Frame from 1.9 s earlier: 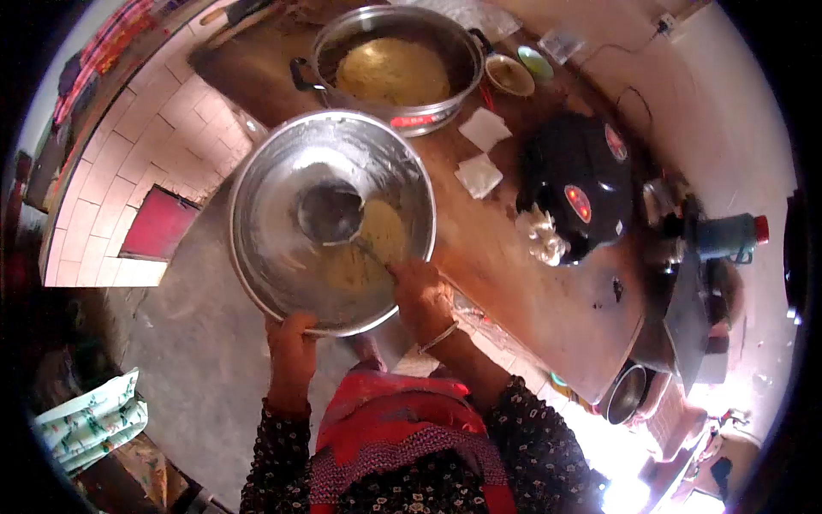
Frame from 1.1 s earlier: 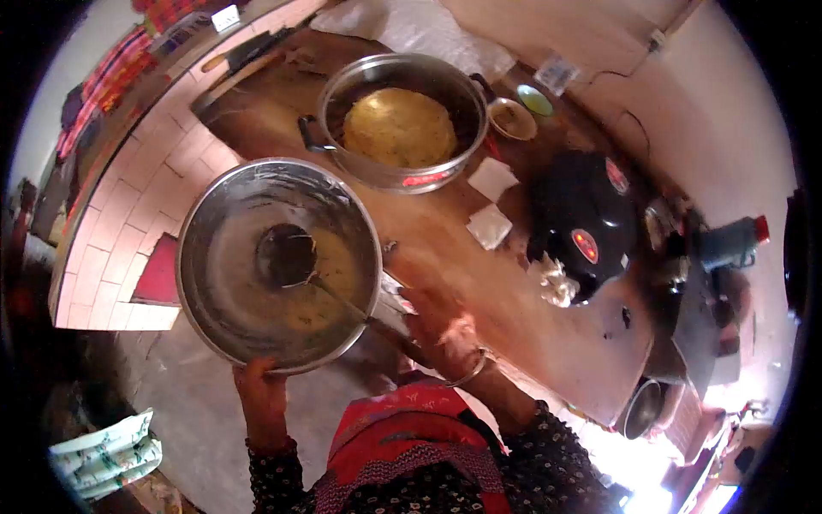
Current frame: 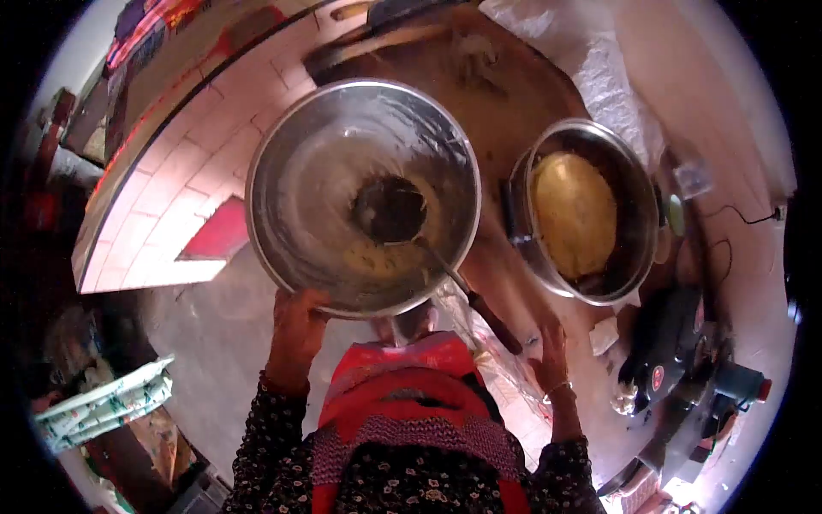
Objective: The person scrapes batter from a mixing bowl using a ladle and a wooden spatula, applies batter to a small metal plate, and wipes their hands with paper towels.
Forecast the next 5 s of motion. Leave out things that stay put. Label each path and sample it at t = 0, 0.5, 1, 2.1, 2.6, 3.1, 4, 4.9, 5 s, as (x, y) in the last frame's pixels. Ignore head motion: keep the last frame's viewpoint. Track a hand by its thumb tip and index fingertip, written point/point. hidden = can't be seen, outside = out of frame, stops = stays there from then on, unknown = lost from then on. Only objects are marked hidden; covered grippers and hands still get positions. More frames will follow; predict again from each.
stainless steel mixing bowl: (363, 198) (369, 112) (351, 42) (328, 21) (330, 12) (342, 9) outside outside outside
metal ladle with wooden handle: (434, 253) (427, 164) (398, 77) (385, 47) (386, 35) (397, 37) (494, 6) (501, 13) (503, 14)
grayish-brown cloth rag: (475, 59) (475, 59) (475, 59) outside outside (466, 21) (493, 58) stops
left hand: (318, 292)/(310, 270) (323, 193)/(320, 173) (295, 83)/(298, 69) (282, 54)/(278, 44) (287, 39)/(280, 33) (297, 32)/(290, 28) outside (449, 2)/outside (451, 4)/outside
right hand: (529, 362)/(546, 329) (505, 321)/(512, 299) (444, 120)/(447, 104) outside outside (480, 33)/(485, 22) (487, 75)/(498, 64) stops

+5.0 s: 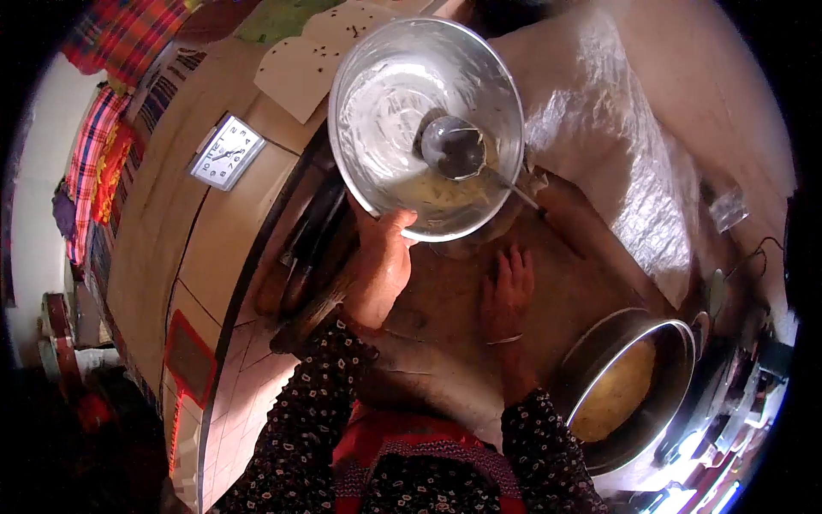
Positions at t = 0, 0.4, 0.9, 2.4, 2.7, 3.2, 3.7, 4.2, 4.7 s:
metal ladle with wooden handle: (501, 180) (504, 180) (497, 184) (470, 126) (480, 157) (474, 164) (445, 135) (448, 183) (423, 187)
left hand: (407, 210)/(377, 179) (415, 207)/(365, 178) (405, 220)/(379, 180) (404, 221)/(356, 175) (401, 217)/(351, 171) (404, 218)/(352, 172) (406, 221)/(363, 176) (410, 224)/(373, 177) (406, 216)/(393, 182)
right hand: (489, 279)/(501, 253) (497, 276)/(510, 251) (543, 226)/(539, 203) (510, 183)/(486, 149) (508, 204)/(492, 165) (493, 205)/(483, 180) (457, 168)/(454, 144) (498, 246)/(475, 203) (478, 263)/(461, 222)

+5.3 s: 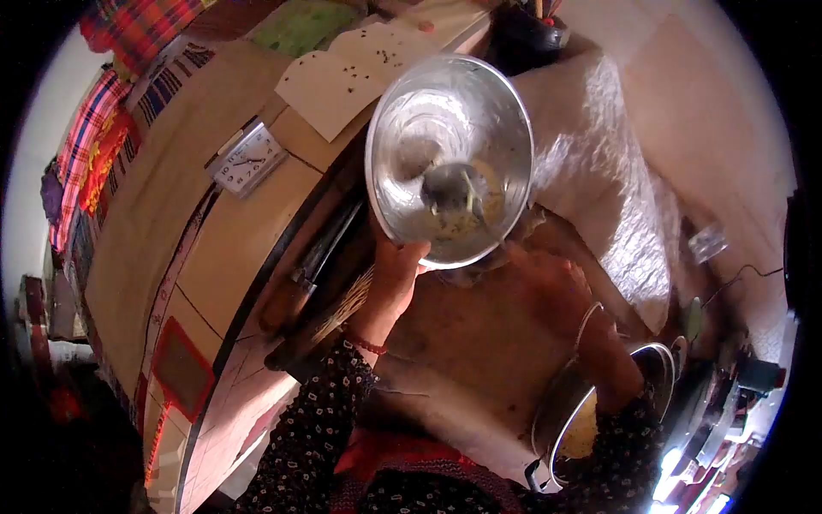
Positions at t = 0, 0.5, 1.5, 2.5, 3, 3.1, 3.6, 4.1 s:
metal ladle with wooden handle: (488, 229) (492, 219) (471, 192) (506, 222) (503, 228) (505, 222) (502, 244) (492, 226)
left hand: (423, 242)/(405, 208) (424, 245)/(407, 205) (420, 246)/(411, 211) (426, 252)/(382, 197) (422, 245)/(378, 197) stops
right hand: (522, 277)/(511, 245) (533, 269)/(521, 236) (525, 241)/(502, 213) (538, 262)/(524, 235) (522, 274)/(514, 254) (526, 258)/(518, 233) (523, 295)/(517, 271) (502, 270)/(503, 244)

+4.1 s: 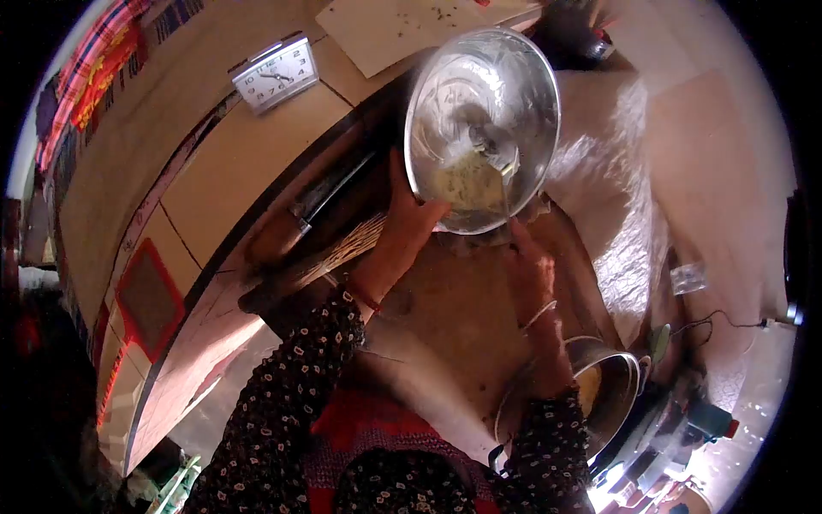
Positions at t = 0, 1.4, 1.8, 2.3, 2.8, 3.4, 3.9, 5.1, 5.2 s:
metal ladle with wooden handle: (506, 203) (477, 215) (485, 206) (474, 191) (478, 189) (488, 191) (484, 194) (507, 187) (511, 193)
left hand: (445, 205)/(402, 153) (467, 254)/(483, 250) (471, 247)/(483, 242) (464, 225)/(479, 221) (467, 230)/(477, 225) (478, 242)/(483, 252) (474, 240)/(479, 237) (473, 229)/(500, 224) (475, 234)/(504, 228)
right hand: (507, 247)/(512, 223) (479, 281)/(477, 245) (521, 205)/(534, 163) (499, 208)/(492, 173) (500, 198)/(495, 157) (499, 158)/(523, 125) (491, 178)/(507, 142) (516, 202)/(534, 153) (524, 193)/(530, 146)

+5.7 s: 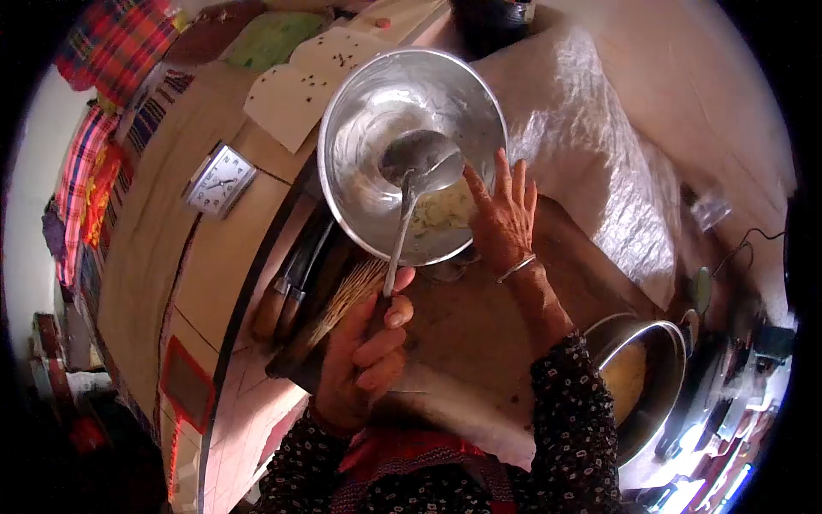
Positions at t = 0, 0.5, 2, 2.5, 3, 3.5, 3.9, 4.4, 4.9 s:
metal ladle with wooden handle: (402, 231) (396, 239) (407, 253) (414, 232) (416, 241) (404, 229) (416, 230) (407, 219) (422, 222)
left hand: (372, 295)/(407, 274) (375, 292)/(403, 277) (380, 316)/(400, 299) (401, 297)/(416, 279) (395, 304)/(415, 287) (399, 293)/(407, 272) (411, 304)/(408, 280) (400, 296)/(398, 271) (403, 302)/(397, 272)
right hand: (477, 204)/(466, 166) (463, 220)/(476, 187) (464, 164)/(458, 129) (481, 176)/(480, 162) (545, 123)/(487, 128) (525, 169)/(483, 147) (456, 216)/(458, 160) (513, 207)/(508, 168) (479, 205)/(463, 156)

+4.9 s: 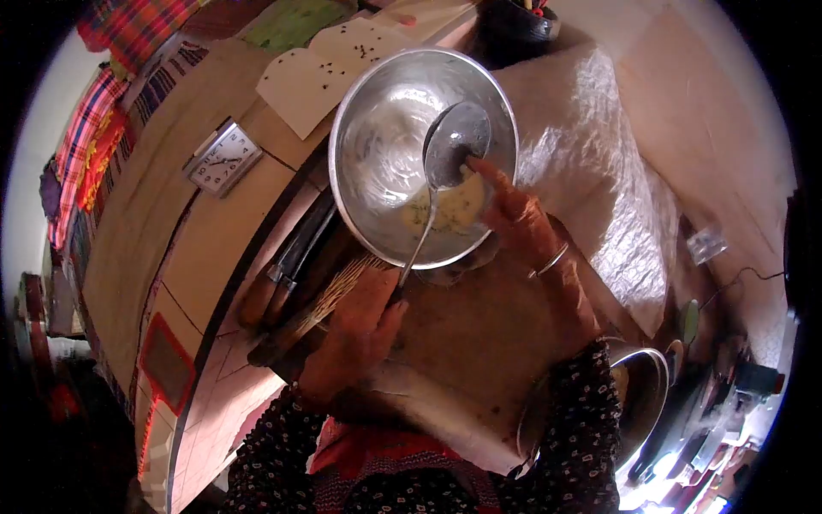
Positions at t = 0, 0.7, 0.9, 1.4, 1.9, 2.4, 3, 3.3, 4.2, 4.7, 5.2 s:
metal ladle with wooden handle: (428, 225) (431, 222) (429, 220) (412, 218) (413, 218) (415, 213) (413, 216) (454, 234) (442, 182) (446, 178) (444, 175)
left hand: (400, 304)/(398, 273) (399, 300)/(397, 268) (402, 297)/(401, 263) (395, 285)/(388, 255) (395, 285)/(388, 257) (399, 286)/(391, 256) (398, 286)/(390, 256) (444, 308)/(441, 284) (386, 256)/(391, 253) (391, 255)/(394, 252) (391, 256)/(392, 244)
right hand: (485, 215)/(476, 164) (470, 206)/(456, 169) (462, 233)/(443, 201) (477, 268)/(463, 235) (497, 258)/(479, 230) (490, 237)/(475, 209) (483, 264)/(475, 240) (462, 272)/(453, 257) (471, 211)/(461, 191) (449, 191)/(440, 183) (478, 211)/(472, 199)

